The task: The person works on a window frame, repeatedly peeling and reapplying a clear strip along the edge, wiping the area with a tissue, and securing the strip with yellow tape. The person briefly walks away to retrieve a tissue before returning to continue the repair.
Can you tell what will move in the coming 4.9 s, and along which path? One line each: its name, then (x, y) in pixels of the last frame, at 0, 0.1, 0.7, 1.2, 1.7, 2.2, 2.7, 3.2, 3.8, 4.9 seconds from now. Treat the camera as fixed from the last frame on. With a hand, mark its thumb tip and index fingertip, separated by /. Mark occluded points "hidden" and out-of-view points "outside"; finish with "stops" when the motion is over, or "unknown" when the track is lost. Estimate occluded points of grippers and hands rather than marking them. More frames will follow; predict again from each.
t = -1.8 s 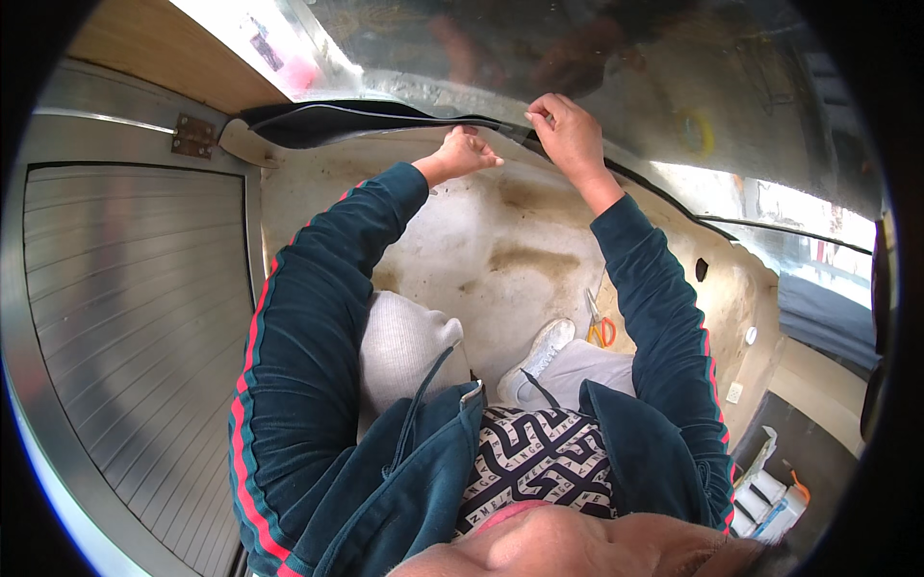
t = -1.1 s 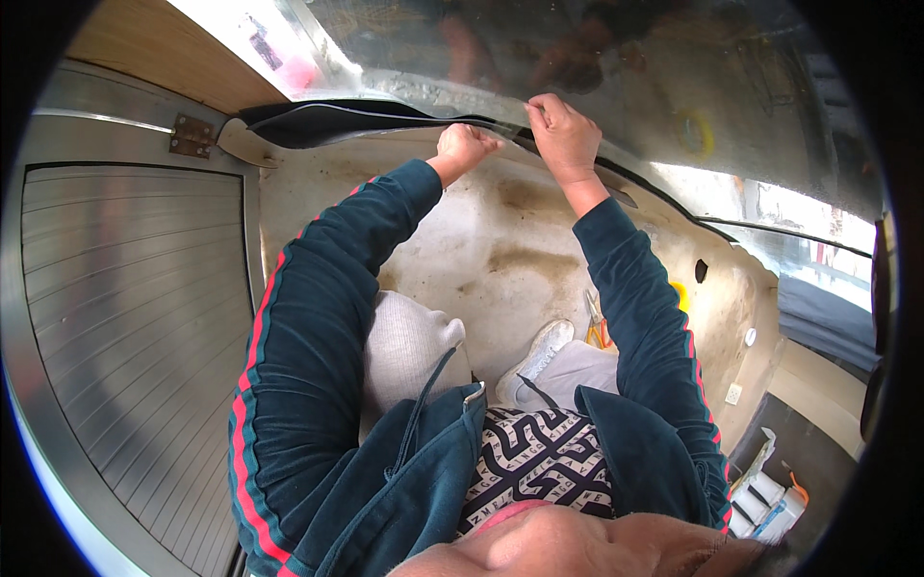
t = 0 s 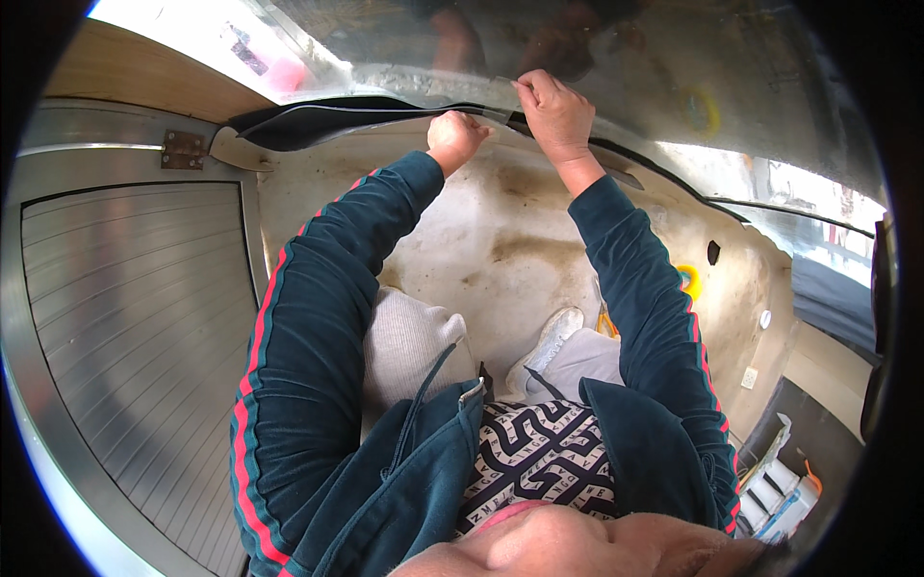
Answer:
left hand: (490, 133)/(475, 132) (490, 132)/(475, 131) (489, 130)/(475, 132) (488, 130)/(476, 132) (490, 132)/(475, 131) (491, 136)/(479, 136) (489, 135)/(476, 136) (487, 139)/(469, 136) (482, 142)/(464, 142) (479, 152)/(469, 150)
right hand: (520, 85)/(529, 89) (520, 85)/(529, 88) (518, 83)/(530, 88) (525, 94)/(530, 94) (523, 101)/(504, 88) (517, 103)/(499, 94) (513, 110)/(494, 101) (519, 126)/(517, 119) (513, 109)/(521, 110) (513, 121)/(513, 127)

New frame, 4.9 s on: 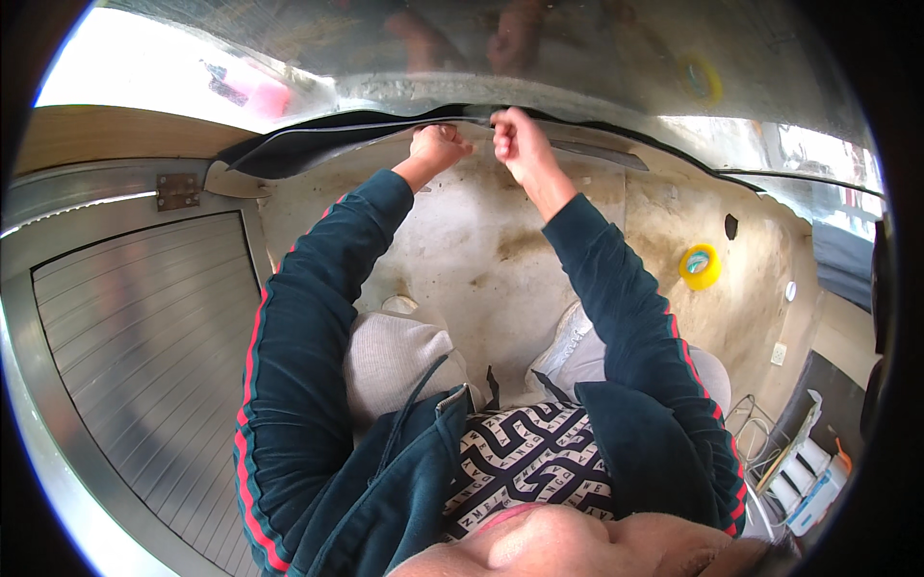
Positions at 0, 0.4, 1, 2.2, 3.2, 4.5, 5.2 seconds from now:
clear tape strip: (478, 118) (496, 166) (538, 161) (521, 208) (503, 238) (494, 296) (561, 398)
long dark gray sheet strip: (396, 125) (394, 146) (459, 161) stops
left hand: (472, 151)/(463, 150) (466, 185)/(456, 184) (506, 165)/(494, 158) (492, 212)/(486, 208) (483, 249)/(468, 237) (523, 365)/(520, 356) (571, 416)/(562, 419)
right hand: (498, 115)/(499, 122) (539, 158)/(534, 166) (576, 182)/(575, 186) (560, 196)/(558, 217) (563, 148)/(559, 143) (696, 360)/(685, 336) (676, 438)/(655, 419)

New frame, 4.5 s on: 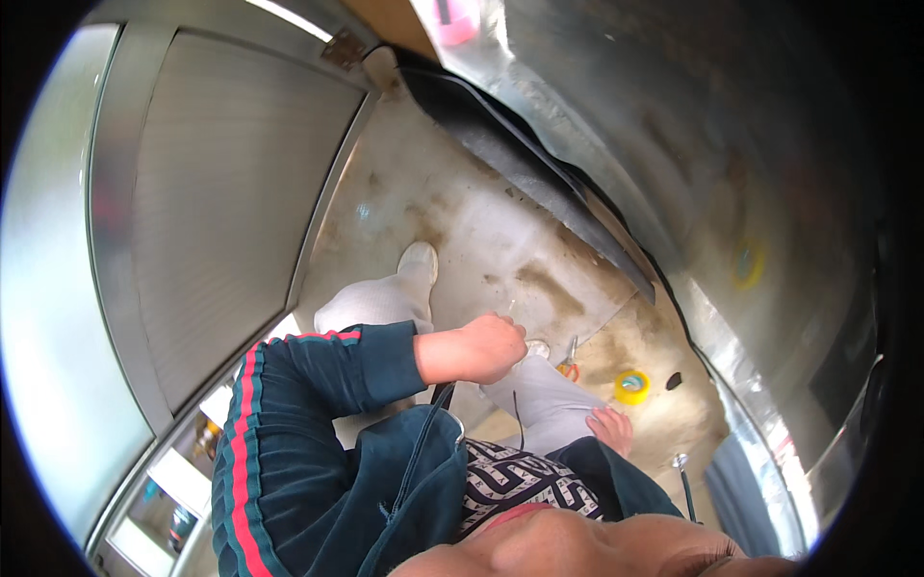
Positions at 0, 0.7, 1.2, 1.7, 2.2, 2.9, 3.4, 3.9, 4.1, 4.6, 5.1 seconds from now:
clear tape strip: (511, 312) (495, 397) (443, 400) (665, 481) outside outside hidden hidden hidden hidden outside
left hand: (497, 364)/(498, 357) (493, 412)/(486, 410) (444, 419)/(423, 410) (709, 458)/(674, 466) outside outside outside outside outside outside outside
right hand: (585, 439)/(590, 420) (543, 475)/(539, 453) (566, 506)/(560, 497) (533, 540)/(523, 533) (447, 540)/(436, 531) outside outside outside (139, 560)/(134, 549) (119, 439)/(117, 427) (188, 511)/(173, 503)

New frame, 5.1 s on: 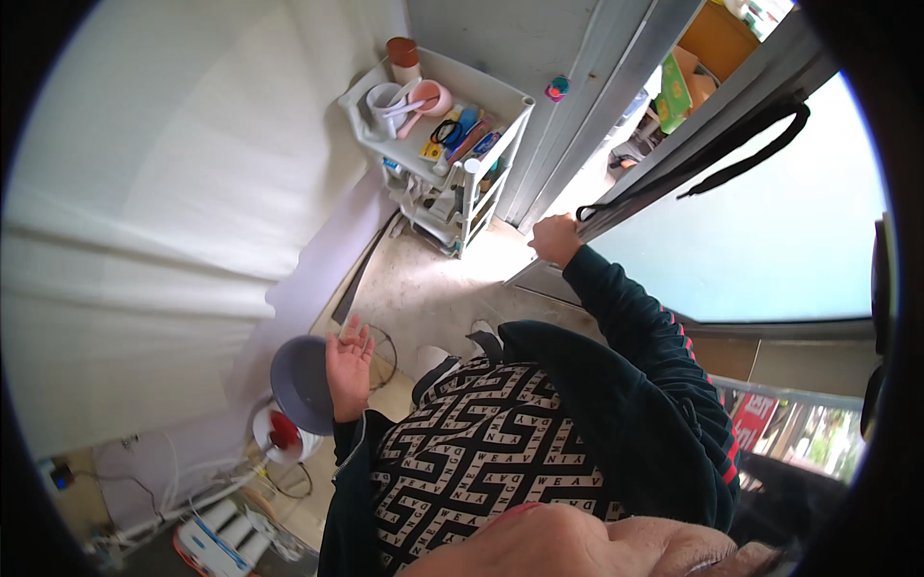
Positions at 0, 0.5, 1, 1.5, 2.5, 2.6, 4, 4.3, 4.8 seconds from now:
clear tape strip: (361, 326) (367, 263) (381, 242) hidden hidden hidden (444, 356) (473, 417) (512, 493)
metal door with frosted glass: (758, 245) (764, 374) (715, 557) stops
left hand: (326, 336)/(351, 343) (338, 251)/(354, 274) (349, 223)/(358, 254) (349, 280)/(361, 292) (400, 374)/(411, 372) (405, 378)/(416, 375) (452, 368)/(447, 364) (468, 419)/(469, 411) (499, 482)/(504, 474)
right hand: (531, 246)/(544, 239) (508, 324)/(525, 326) (537, 284)/(540, 287) (651, 136)/(652, 137) outside outside (595, 213)/(587, 213) (535, 241)/(531, 241) (484, 315)/(476, 326)

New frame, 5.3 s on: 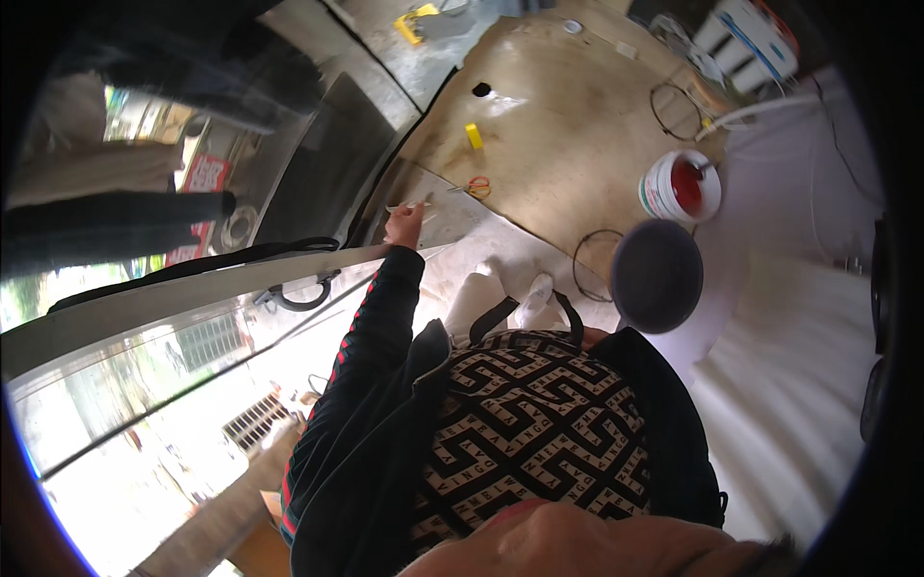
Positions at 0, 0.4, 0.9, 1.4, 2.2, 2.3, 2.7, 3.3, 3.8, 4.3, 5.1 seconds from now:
clear tape strip: (416, 203) (419, 234) (429, 298) (416, 323) (365, 307) (365, 296) (367, 267) (350, 264) (310, 251) stops
metal door with frosted glass: (195, 353) (214, 386) (292, 333) stops
white tissue: hidden hidden (546, 206) hidden hidden hidden hidden (371, 198) (360, 197) (351, 230) (361, 205)
left hand: (422, 204)/(417, 214) (437, 234)/(434, 247) (436, 296)/(445, 307) (414, 323)/(418, 321) (366, 308)/(376, 309) (364, 298)/(375, 300) (365, 269)/(376, 270) (347, 267)/(352, 262) (313, 267)/(317, 259) (312, 273)/(320, 269) (312, 272)/(319, 268)
right hand: (556, 339)/(551, 327) (538, 284)/(529, 278) (537, 207)/(533, 208) (517, 222)/(517, 226) (468, 258)/(478, 259) (461, 277)/(471, 277) (446, 343)/(455, 345) (379, 197)/(377, 195) (360, 201)/(362, 197) (353, 230)/(354, 227) (360, 208)/(362, 206)

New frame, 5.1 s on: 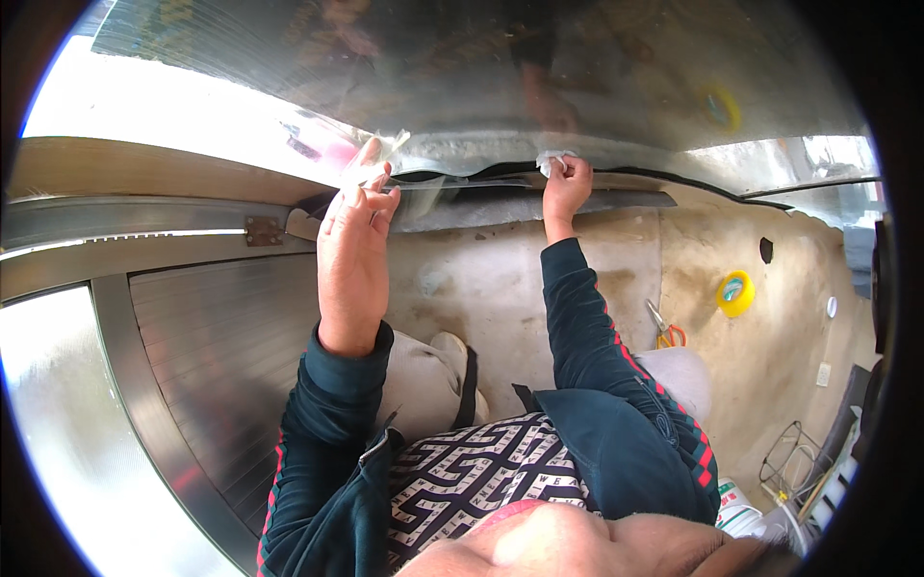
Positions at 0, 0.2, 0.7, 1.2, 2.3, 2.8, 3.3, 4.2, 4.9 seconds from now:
clear tape strip: (393, 150) (367, 150) (368, 146) (383, 148) (390, 150) (381, 150) (374, 173) (387, 148) (441, 151)
white tissue: (553, 160) (463, 166) (499, 161) (543, 146) (586, 142) (521, 132) (458, 142) (557, 163) (653, 159)
left hand: (341, 196)/(372, 210) (328, 207)/(361, 205) (329, 198)/(360, 211) (338, 199)/(365, 210) (336, 201)/(367, 209) (327, 206)/(361, 214) (324, 212)/(355, 215) (340, 204)/(365, 205) (386, 190)/(414, 201)
right hand: (545, 160)/(552, 162) (481, 165)/(487, 167) (494, 157)/(501, 162) (536, 146)/(545, 150) (571, 140)/(583, 144) (515, 133)/(525, 137) (464, 140)/(472, 142) (550, 165)/(552, 165) (647, 163)/(651, 161)

